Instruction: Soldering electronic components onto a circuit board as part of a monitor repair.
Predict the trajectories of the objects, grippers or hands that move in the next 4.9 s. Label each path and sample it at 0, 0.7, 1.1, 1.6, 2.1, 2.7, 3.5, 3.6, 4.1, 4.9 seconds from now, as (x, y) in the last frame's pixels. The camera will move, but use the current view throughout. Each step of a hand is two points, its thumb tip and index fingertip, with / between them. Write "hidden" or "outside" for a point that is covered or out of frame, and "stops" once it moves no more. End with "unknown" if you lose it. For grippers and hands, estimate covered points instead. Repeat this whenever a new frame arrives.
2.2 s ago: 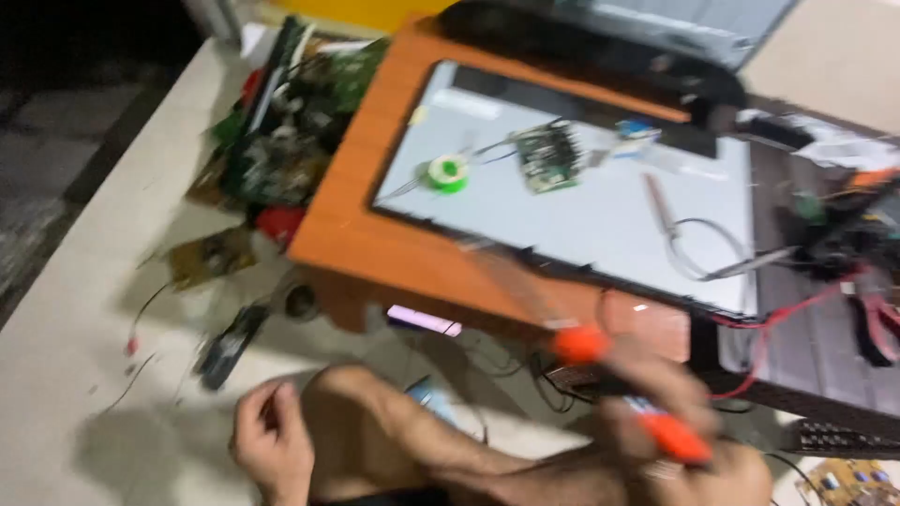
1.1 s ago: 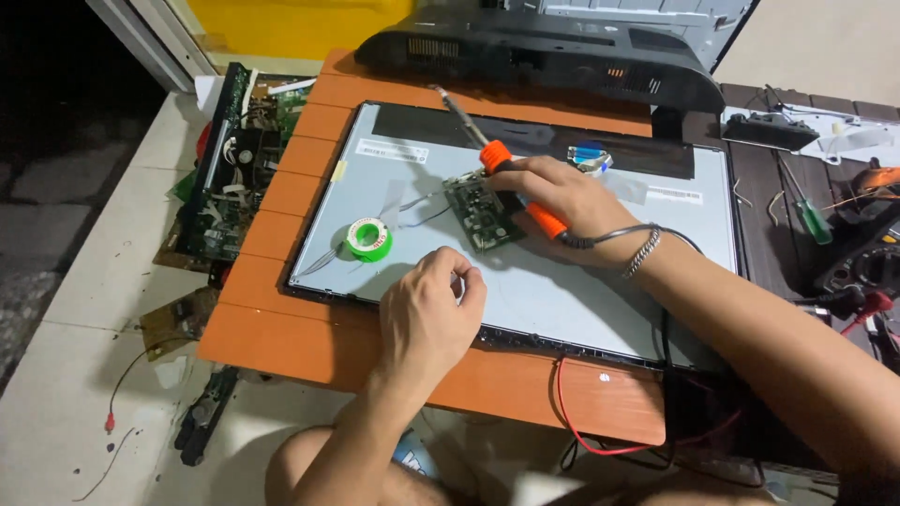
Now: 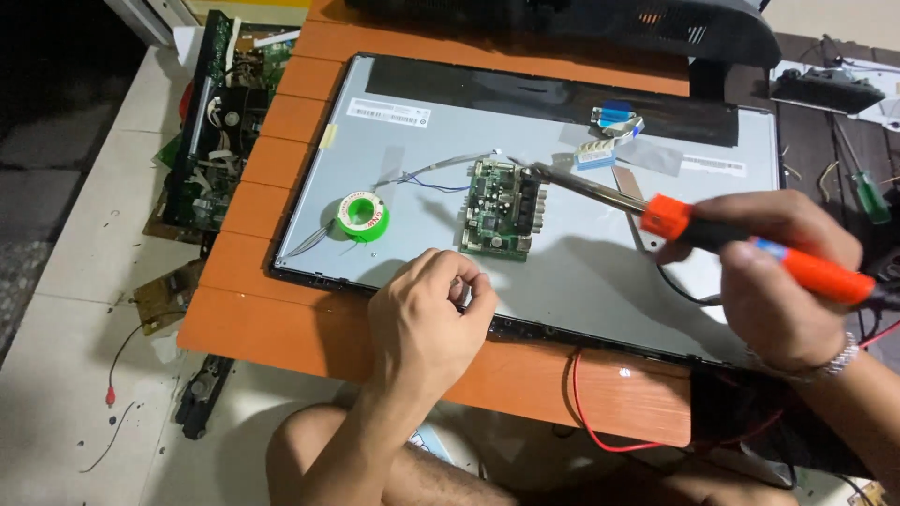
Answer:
orange and black soldering iron: (672, 219) (664, 278) (643, 285) (638, 285) (637, 285) (639, 286) (657, 281) (655, 283) (654, 295) (644, 296)
right hand: (735, 253)/(718, 213) (723, 310)/(703, 273) (692, 315)/(674, 281) (684, 316)/(666, 285) (683, 322)/(666, 289) (684, 325)/(663, 291) (711, 318)/(690, 283) (705, 319)/(687, 287) (699, 331)/(683, 306) (686, 340)/(670, 313)

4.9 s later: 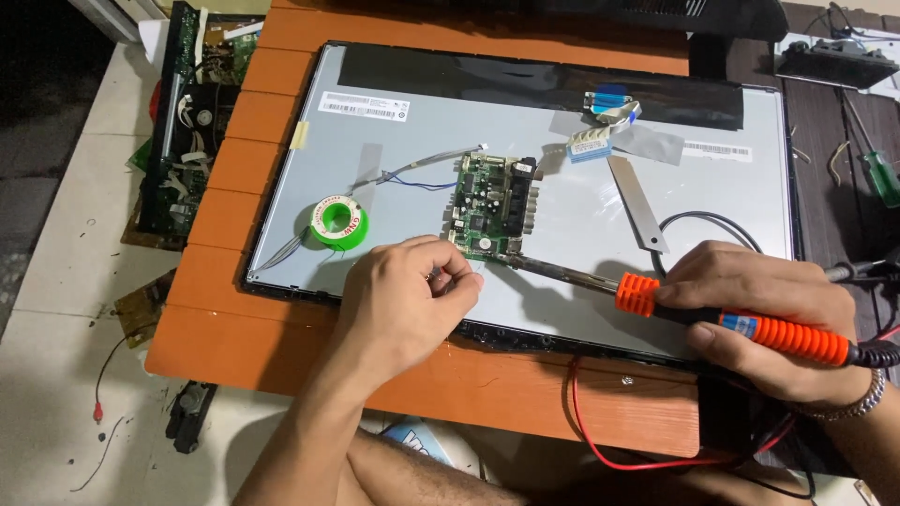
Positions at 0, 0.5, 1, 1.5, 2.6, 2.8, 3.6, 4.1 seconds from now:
orange and black soldering iron: (643, 295) (641, 297) (638, 307) (633, 314) (632, 322) stops
right hand: (689, 342)/(671, 313) (687, 345)/(669, 313) (682, 353)/(668, 320) (670, 361)/(665, 324) (669, 367)/(664, 333) (667, 369)/(661, 333) stops

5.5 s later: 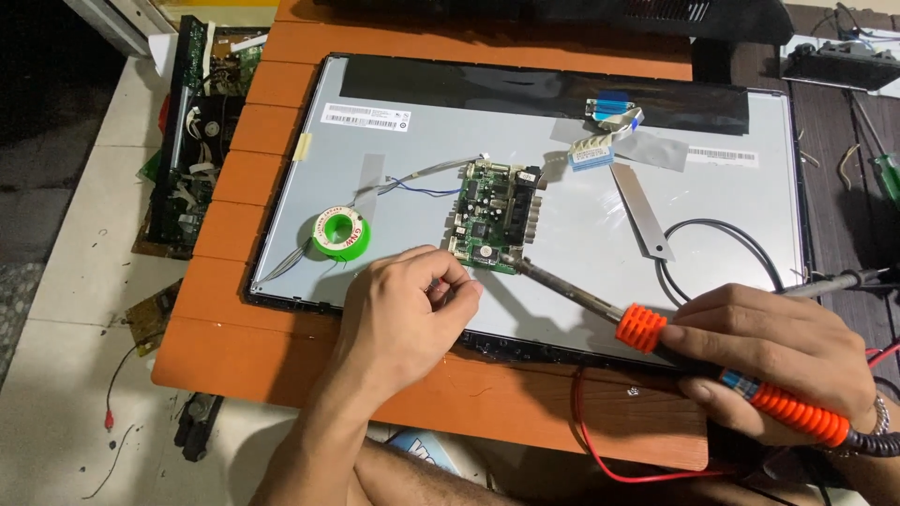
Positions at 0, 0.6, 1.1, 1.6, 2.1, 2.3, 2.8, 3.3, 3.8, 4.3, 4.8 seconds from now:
orange and black soldering iron: (645, 330) (536, 277) (429, 368) (75, 505) (116, 503) outside outside stops
small green circuit board: (495, 216) (495, 216) (495, 216) (495, 216) (495, 216) (495, 216) (495, 216) (522, 149) (525, 161) (521, 160) (535, 175)
small dark component with wire leads: hidden (296, 374) (341, 302) (341, 302) (341, 302) (341, 302) (341, 302) (436, 256) (460, 280) (439, 280) (417, 293)
left hand: (468, 290)/(455, 304) (341, 351)/(351, 319) (231, 401)/(228, 381) (236, 421)/(268, 427) (185, 444)/(199, 445) (211, 471)/(205, 474) (143, 421)/(132, 418) (445, 245)/(439, 237) (474, 252)/(475, 232) (454, 252)/(458, 234) (430, 269)/(443, 257)
right hand: (683, 378)/(681, 339) (547, 349)/(530, 313) (441, 448)/(460, 403) (209, 502)/(210, 433) (367, 391)/(361, 386) (367, 423)/(365, 432) (584, 245)/(569, 218) (514, 200)/(512, 177) (502, 224)/(510, 207) (523, 177)/(532, 171) (524, 210)/(540, 208)

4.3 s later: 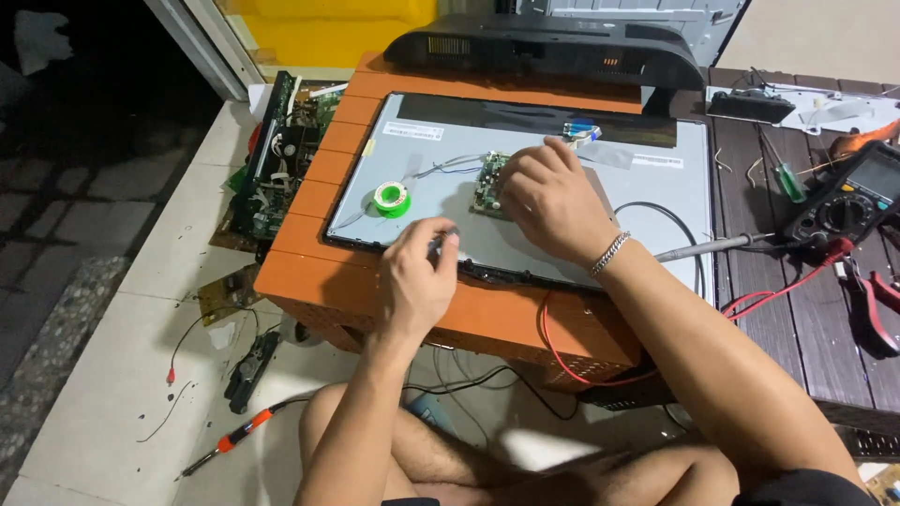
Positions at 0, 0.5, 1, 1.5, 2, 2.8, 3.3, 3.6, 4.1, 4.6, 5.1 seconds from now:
small green circuit board: (499, 184) (506, 191) (512, 170) (510, 167) (509, 171) (512, 171) (512, 171) (512, 172) (550, 171) (518, 171) (518, 171)
small dark component with wire leads: (437, 246) (423, 242) (462, 289) (452, 299) (450, 294) (443, 295) (439, 296) (428, 291) hidden hidden hidden
left hand: (449, 238)/(453, 227) (432, 241)/(441, 234) (472, 279)/(484, 271) (464, 292)/(453, 301) (462, 284)/(457, 287) (467, 266)/(462, 265) (449, 283)/(447, 286) (436, 279)/(432, 287) (426, 229)/(423, 232) (425, 233)/(422, 236) (426, 243)/(418, 235)
right hand: (500, 195)/(506, 192) (498, 214)/(510, 214) (523, 201)/(512, 186) (520, 199)/(510, 183) (519, 197)/(504, 181) (514, 203)/(503, 195) (517, 201)/(505, 191) (519, 201)/(506, 190) (543, 196)/(545, 181) (636, 161)/(656, 166) (591, 208)/(612, 196)

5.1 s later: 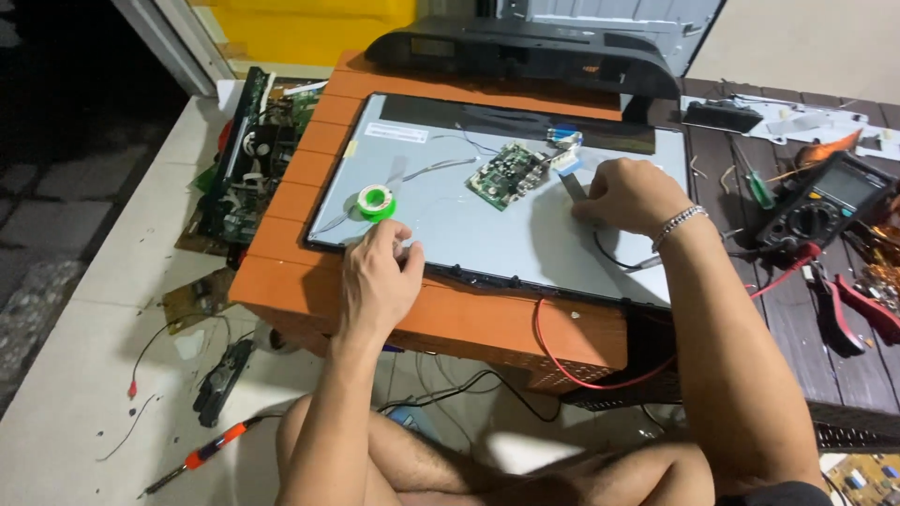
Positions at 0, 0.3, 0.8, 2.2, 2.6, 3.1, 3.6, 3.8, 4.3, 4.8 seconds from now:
small green circuit board: (508, 176) (508, 176) (508, 176) (508, 176) (508, 176) (508, 176) (508, 176) (508, 176) (508, 176) (527, 153)
flat metal blade: (574, 188) (589, 165) (420, 235) (451, 202) (422, 247) (416, 253) (417, 245) (466, 239) (569, 227) (579, 228)
left hand: (414, 248)/(406, 240) (382, 253)/(387, 231) (386, 258)/(393, 237) (391, 259)/(394, 266) (387, 259)/(395, 263) (390, 262)/(396, 263) (362, 271)/(366, 270) (287, 314)/(286, 312) (243, 468)/(226, 470) (264, 430)/(243, 424)
right hand: (576, 212)/(596, 200) (588, 174)/(594, 143) (444, 241)/(443, 233) (471, 211)/(460, 196) (443, 249)/(431, 240) (427, 251)/(415, 246) (438, 245)/(418, 239) (490, 205)/(465, 182) (586, 228)/(592, 209) (449, 179)/(449, 178)

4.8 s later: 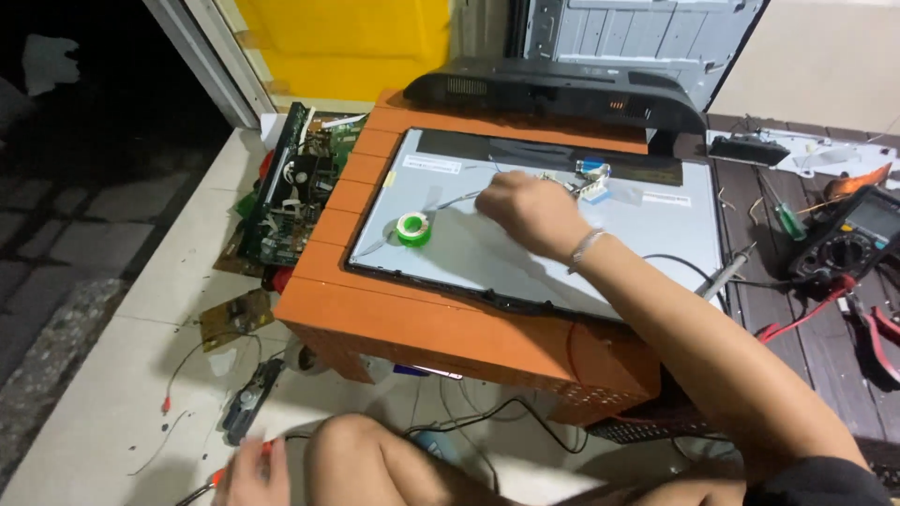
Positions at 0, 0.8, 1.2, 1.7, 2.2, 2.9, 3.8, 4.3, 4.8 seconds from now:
small green circuit board: (558, 184) (542, 205) (540, 206) (551, 214) (542, 217) (542, 209) (541, 204) (541, 175) (550, 168)
flat metal blade: (615, 253) (646, 247) stops
left hand: (287, 447)/(267, 439) (545, 222)/(539, 226) (550, 225)/(541, 229) (549, 201)/(553, 202) (530, 185)/(536, 186) (509, 171)/(516, 170) (507, 177)/(534, 179) (547, 209)/(535, 187) (528, 199)/(526, 195)
right hand: (484, 207)/(484, 205) (573, 168)/(572, 177) (574, 156)/(571, 165) (581, 147)/(572, 154) (540, 212)/(547, 200) (545, 188)/(544, 189) (568, 157)/(572, 159) (553, 188)/(556, 154) (601, 145)/(593, 138)

